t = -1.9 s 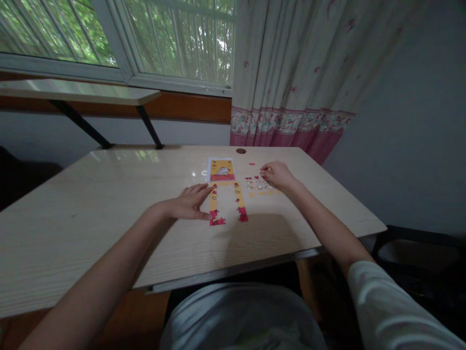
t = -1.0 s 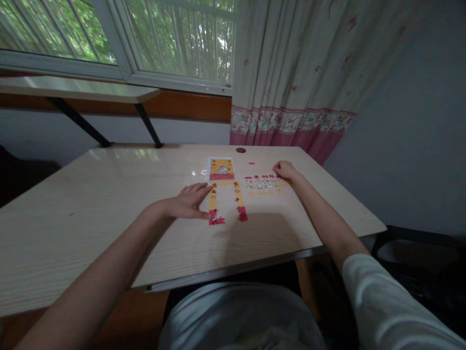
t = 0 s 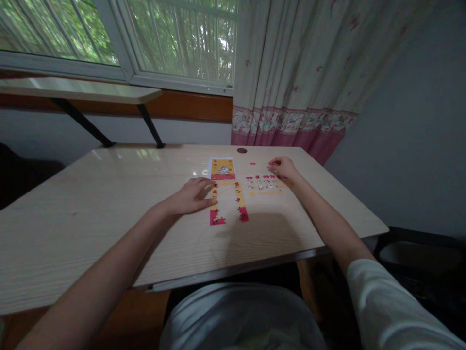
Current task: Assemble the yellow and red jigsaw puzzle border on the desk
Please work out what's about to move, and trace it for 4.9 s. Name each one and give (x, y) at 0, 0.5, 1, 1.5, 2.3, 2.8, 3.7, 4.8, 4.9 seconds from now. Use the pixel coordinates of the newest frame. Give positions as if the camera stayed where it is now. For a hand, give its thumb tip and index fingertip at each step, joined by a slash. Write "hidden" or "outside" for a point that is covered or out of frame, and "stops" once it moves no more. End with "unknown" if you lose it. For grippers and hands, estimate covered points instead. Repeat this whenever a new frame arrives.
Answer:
red puzzle piece: (271, 166) (234, 186) (230, 189) (232, 190) (239, 216) stops
left hand: (216, 202)/(217, 185) (228, 191)/(228, 193) (230, 188)/(225, 193) (230, 194)/(229, 190) (235, 222)/(235, 219) (235, 223)/(235, 220) (233, 216)/(234, 213) (217, 217)/(221, 195) (217, 216)/(220, 195)
right hand: (269, 168)/(268, 165) (234, 187)/(236, 183) (231, 195)/(230, 189) (234, 195)/(234, 191) (245, 210)/(247, 209) (242, 215)/(244, 216) (247, 211)/(249, 211) (256, 166)/(255, 163) (254, 166)/(254, 164)

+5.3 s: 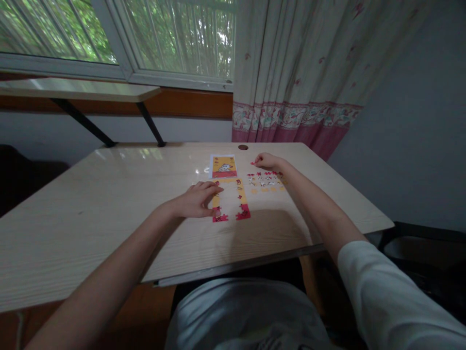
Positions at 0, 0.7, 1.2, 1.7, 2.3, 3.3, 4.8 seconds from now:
red puzzle piece: (253, 163) (248, 171) (232, 210) (231, 217) stops
left hand: (219, 214)/(222, 192) (219, 214)/(222, 191) (220, 214)/(222, 192) (220, 214)/(222, 192) (230, 219)/(232, 196) (229, 220)/(230, 189) (218, 210)/(216, 184)
right hand: (254, 167)/(255, 167) (248, 175)/(251, 171) (234, 214)/(236, 210) (236, 218)/(233, 218) (242, 213)/(243, 213) (238, 217)/(243, 215) (242, 204)/(238, 189)

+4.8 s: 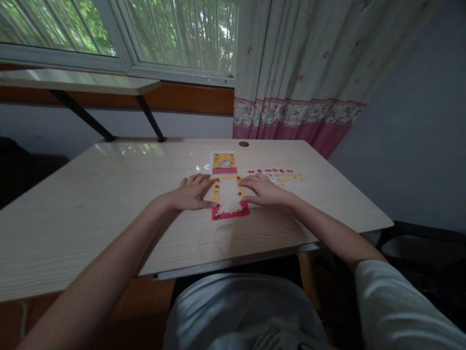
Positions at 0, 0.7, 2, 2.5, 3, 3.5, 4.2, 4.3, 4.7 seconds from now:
left hand: (218, 206)/(216, 180) (226, 190)/(227, 180) (220, 200)/(221, 188) (228, 213)/(230, 185) (217, 203)/(218, 181) (216, 204)/(218, 188) (215, 199)/(216, 188) stops
right hand: (241, 200)/(237, 186) (230, 190)/(229, 178) (238, 200)/(243, 197) (234, 214)/(243, 210) (244, 197)/(243, 188) (244, 198)/(241, 189) (244, 198)/(242, 189) (244, 198)/(242, 189) (250, 187)/(247, 179)

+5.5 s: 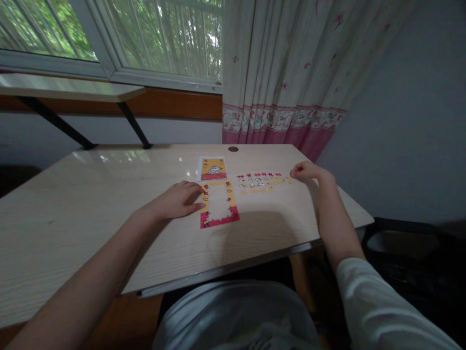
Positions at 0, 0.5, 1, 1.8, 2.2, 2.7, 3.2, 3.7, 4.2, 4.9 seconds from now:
yellow puzzle piece: (271, 190) (271, 190) (272, 189) (226, 194) (221, 196) (220, 192) (221, 191) (211, 187) stops
left hand: (203, 204)/(205, 195) (204, 205)/(205, 195) (204, 205)/(205, 195) (217, 198)/(218, 200) (219, 197)/(219, 200) (216, 193)/(215, 195) (200, 189)/(204, 189) stops
right hand: (293, 176)/(294, 177) (274, 189)/(274, 185) (273, 193)/(272, 189) (228, 198)/(225, 193) (220, 196)/(219, 189) (222, 195)/(222, 189) (222, 193)/(223, 189) (213, 188)/(214, 185) (212, 188)/(212, 187) (212, 189)/(210, 190)

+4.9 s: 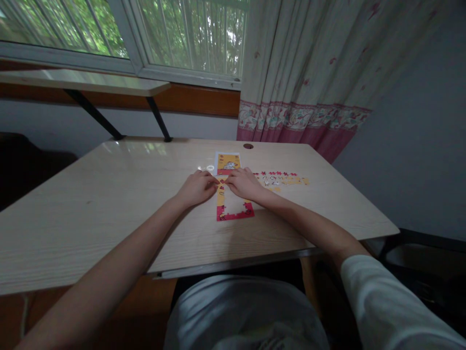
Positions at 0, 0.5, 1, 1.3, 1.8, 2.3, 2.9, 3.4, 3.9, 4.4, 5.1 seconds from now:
yellow puzzle piece: (268, 189) (268, 189) (268, 189) (268, 189) (268, 189) (270, 191) (270, 191) (272, 191) (266, 191) (235, 182) (231, 179)
left hand: (216, 186)/(218, 185) (217, 186)/(218, 184) (223, 186)/(225, 184) (224, 187)/(226, 184) (224, 187)/(225, 184) (224, 186)/(225, 185) (225, 187)/(226, 185) (225, 187)/(226, 185) (226, 187)/(228, 187) (232, 186)/(232, 183) (227, 180)/(227, 177)
right hand: (227, 183)/(225, 184) (242, 177)/(238, 176) (281, 168)/(278, 169) (290, 172)/(287, 173) (271, 193)/(270, 190) (275, 193)/(270, 191) (276, 194)/(271, 193) (276, 194)/(273, 193) (268, 195)/(267, 193) (236, 184)/(237, 182) (236, 179)/(235, 178)

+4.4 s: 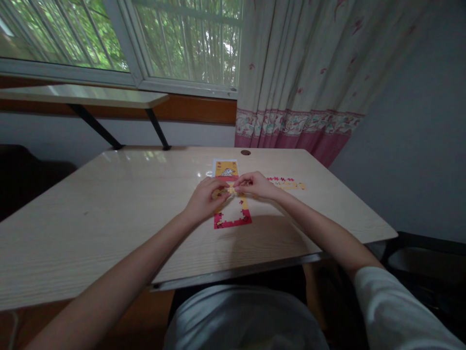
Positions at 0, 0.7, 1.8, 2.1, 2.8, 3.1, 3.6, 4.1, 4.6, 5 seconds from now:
left hand: (229, 194)/(228, 191) (224, 188)/(224, 185) (216, 188)/(220, 188) stops
right hand: (233, 192)/(234, 190) (233, 186)/(232, 185) (234, 187)/(234, 187) (234, 187)/(233, 189) (235, 187)/(234, 189) (235, 188)/(234, 189) (235, 189)/(232, 190) (234, 190)/(231, 190) (273, 189)/(272, 189) (277, 199)/(273, 195)

